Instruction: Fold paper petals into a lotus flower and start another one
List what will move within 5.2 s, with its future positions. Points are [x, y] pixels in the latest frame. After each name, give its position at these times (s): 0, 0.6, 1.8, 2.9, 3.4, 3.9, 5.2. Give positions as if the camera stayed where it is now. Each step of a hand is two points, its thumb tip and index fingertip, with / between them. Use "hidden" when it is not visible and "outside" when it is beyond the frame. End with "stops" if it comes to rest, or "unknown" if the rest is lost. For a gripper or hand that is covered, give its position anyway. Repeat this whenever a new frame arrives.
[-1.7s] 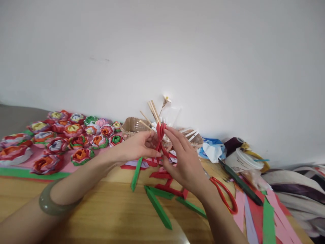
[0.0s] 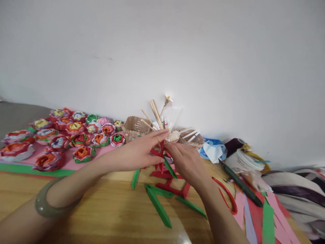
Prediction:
red folded paper petal bundle: [162, 147] [163, 146] [166, 162] [130, 222] [129, 222] [128, 225] [134, 208]
left hand: [161, 158]/[172, 134] [160, 148]/[163, 141] [164, 161]/[163, 162] [121, 235]/[131, 215] [128, 199]/[130, 199] [124, 225]/[132, 207] [123, 219]/[126, 215]
right hand: [171, 150]/[165, 150] [167, 147]/[165, 147] [169, 161]/[168, 163] [140, 233]/[137, 214] [140, 201]/[136, 202] [131, 232]/[133, 221] [136, 206]/[138, 196]

